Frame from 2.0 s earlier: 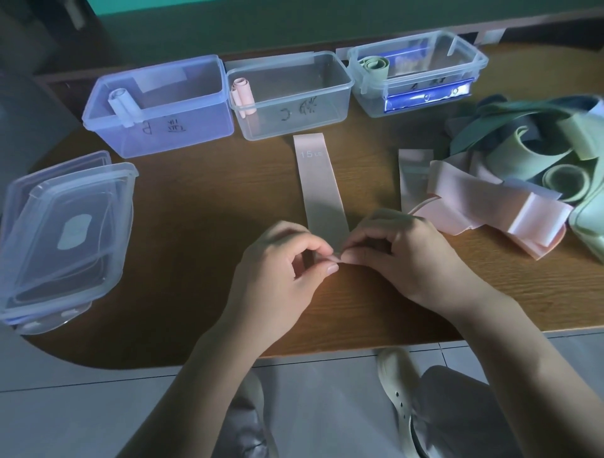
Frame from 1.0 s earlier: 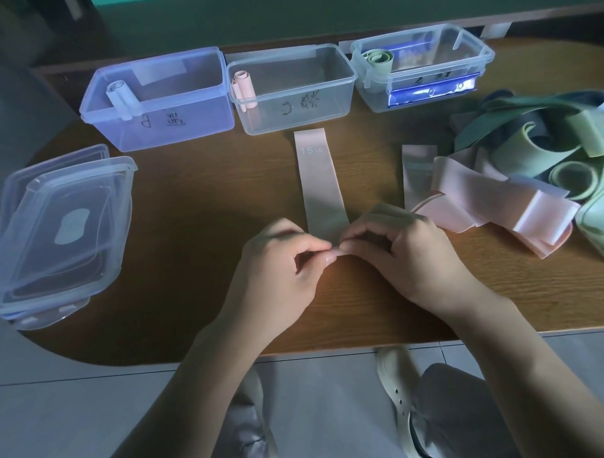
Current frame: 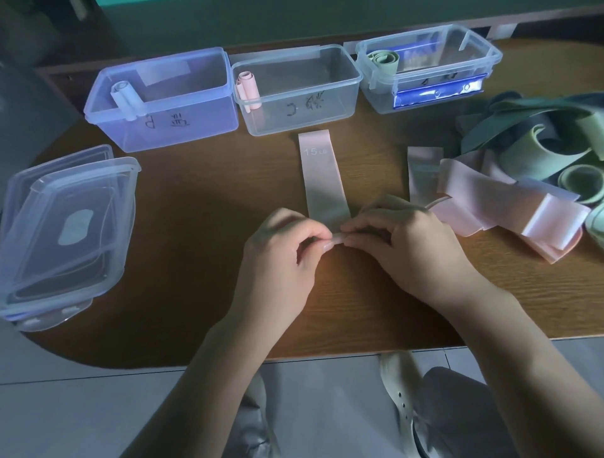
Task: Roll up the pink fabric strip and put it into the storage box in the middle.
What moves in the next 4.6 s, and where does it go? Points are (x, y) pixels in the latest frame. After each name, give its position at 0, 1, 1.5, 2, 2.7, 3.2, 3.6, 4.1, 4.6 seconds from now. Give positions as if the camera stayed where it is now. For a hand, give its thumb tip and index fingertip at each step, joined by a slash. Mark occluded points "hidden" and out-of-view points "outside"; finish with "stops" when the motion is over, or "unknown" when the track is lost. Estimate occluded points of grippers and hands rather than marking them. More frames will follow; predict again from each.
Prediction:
pink fabric strip: (324, 189) (323, 185) (334, 228) (333, 222) (333, 211) (332, 206) (331, 201) (329, 194) (327, 188)
left hand: (325, 237)/(321, 235) (322, 228)/(320, 222) (334, 274)/(330, 272) (319, 258)/(327, 261) (331, 248)/(322, 250) (330, 238)/(321, 229) (334, 235)/(323, 227) (323, 219)/(317, 205) (308, 199)/(305, 203)
right hand: (347, 235)/(344, 226) (348, 223)/(345, 216) (364, 274)/(352, 267) (353, 272)/(350, 258) (354, 254)/(352, 247) (350, 237)/(349, 231) (351, 234)/(347, 221) (352, 218)/(349, 209) (343, 212)/(343, 203)

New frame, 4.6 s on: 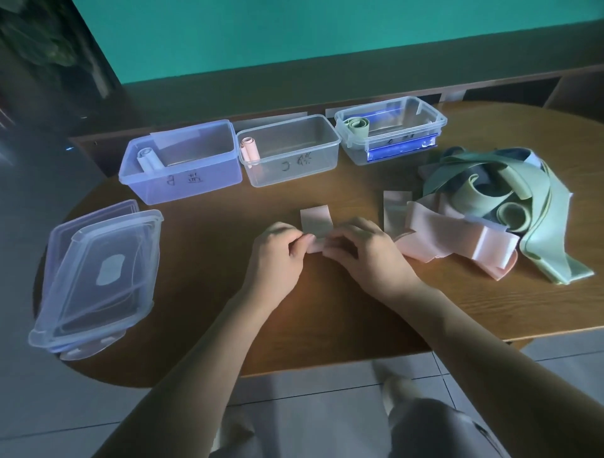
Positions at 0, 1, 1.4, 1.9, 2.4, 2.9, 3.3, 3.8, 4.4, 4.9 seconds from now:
pink fabric strip: (317, 229) (315, 220) (315, 216) (316, 211) (311, 204) (312, 197) (299, 160) (269, 111) (266, 143) (262, 149)
left hand: (303, 237)/(300, 241) (306, 224)/(306, 222) (313, 230)/(306, 214) (313, 223)/(309, 209) (311, 210)/(306, 192) (307, 202)/(302, 196) (291, 157)/(291, 162) (251, 126)/(245, 123) (252, 139)/(254, 158) (258, 151)/(258, 158)
right hand: (331, 247)/(331, 240) (322, 222)/(321, 213) (330, 221)/(321, 210) (327, 213)/(321, 198) (323, 194)/(317, 198) (320, 199)/(315, 197) (310, 153)/(305, 161) (281, 101)/(280, 106) (272, 137)/(276, 134) (261, 140)/(265, 140)

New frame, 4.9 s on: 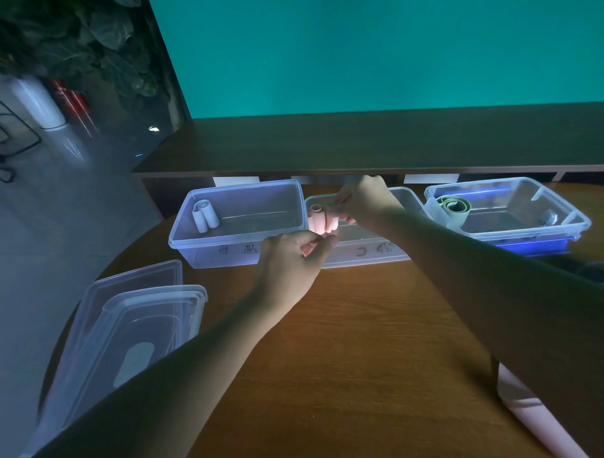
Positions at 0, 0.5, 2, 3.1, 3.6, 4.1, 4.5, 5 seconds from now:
pink fabric strip: (512, 382) (512, 382) (512, 382) (529, 399) (512, 375) (490, 347) (430, 415) outside
left hand: (333, 235)/(329, 240) (339, 240)/(333, 241) (342, 249)/(324, 222) (556, 426)/(528, 392) (535, 378)/(542, 383) (552, 337)/(568, 340) outside unknown
right hand: (332, 209)/(336, 210) (331, 213)/(335, 210) (357, 204)/(367, 207) outside outside outside outside unknown

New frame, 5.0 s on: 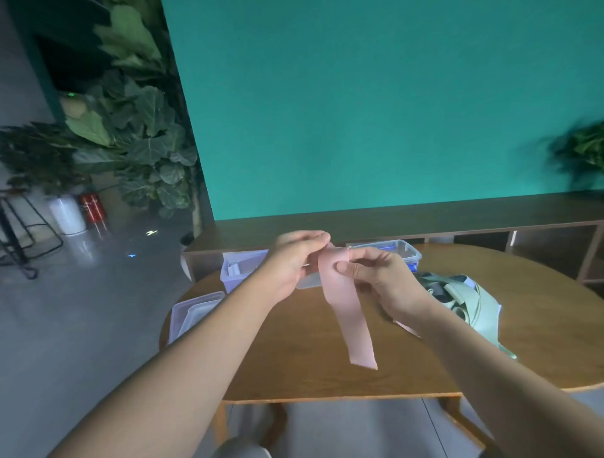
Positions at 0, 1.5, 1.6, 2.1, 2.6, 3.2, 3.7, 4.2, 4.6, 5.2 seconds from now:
pink fabric strip: (345, 304) (335, 251) (333, 265) (340, 316) (339, 327) (339, 327) (336, 316) stops
left hand: (328, 236)/(328, 238) (319, 236)/(327, 234) (318, 257)/(326, 254) (334, 350)/(333, 343) (323, 310)/(322, 304) (333, 289)/(329, 283) (333, 334)/(333, 322) (333, 366)/(330, 363) (330, 360)/(327, 358) (332, 357)/(326, 359)
right hand: (340, 266)/(338, 262) (363, 208)/(334, 237) (363, 225)/(332, 252) (366, 297)/(352, 323) (346, 301)/(353, 296) (336, 283)/(346, 274) (341, 327)/(348, 310) (348, 369)/(349, 365) (345, 364)/(347, 364) (343, 359)/(348, 363)

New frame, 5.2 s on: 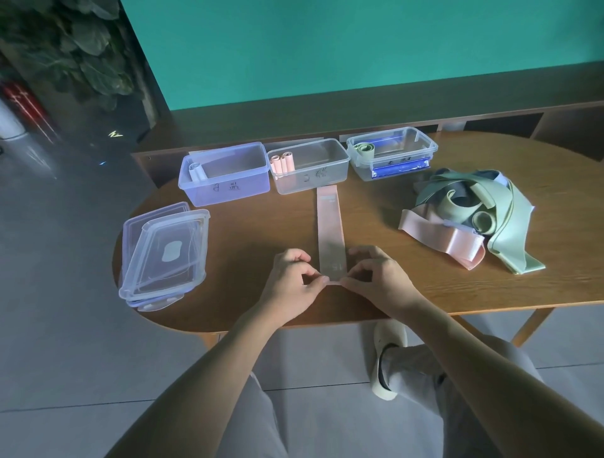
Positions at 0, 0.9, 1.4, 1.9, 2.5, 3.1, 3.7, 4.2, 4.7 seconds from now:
left hand: (326, 276)/(318, 278) (331, 282)/(328, 278) (327, 273)/(319, 277) (325, 269)/(311, 272) (323, 273)/(327, 275) (329, 275)/(328, 272) stops
right hand: (340, 279)/(345, 283) (336, 287)/(336, 281) (336, 277)/(341, 277) (335, 271)/(352, 277) (340, 272)/(336, 277) (335, 277)/(335, 274) (335, 266)/(346, 266) (338, 268)/(336, 273) (339, 270)/(340, 269)

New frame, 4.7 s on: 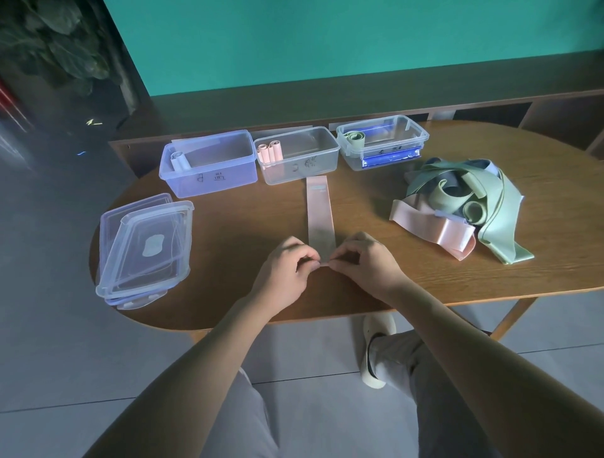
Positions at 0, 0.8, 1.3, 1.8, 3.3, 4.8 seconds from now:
pink fabric strip: (321, 220) (321, 217) (320, 215) (320, 214) (319, 209) (317, 203)
left hand: (315, 262)/(315, 262) (319, 257)/(319, 257) (317, 253)/(315, 255) (316, 252)/(311, 254) (313, 247)/(313, 239) (310, 233)/(311, 220)
right hand: (329, 263)/(331, 262) (331, 254)/(333, 254) (327, 253)/(327, 252) (329, 250)/(329, 250) (327, 238)/(327, 238) (332, 224)/(328, 222)

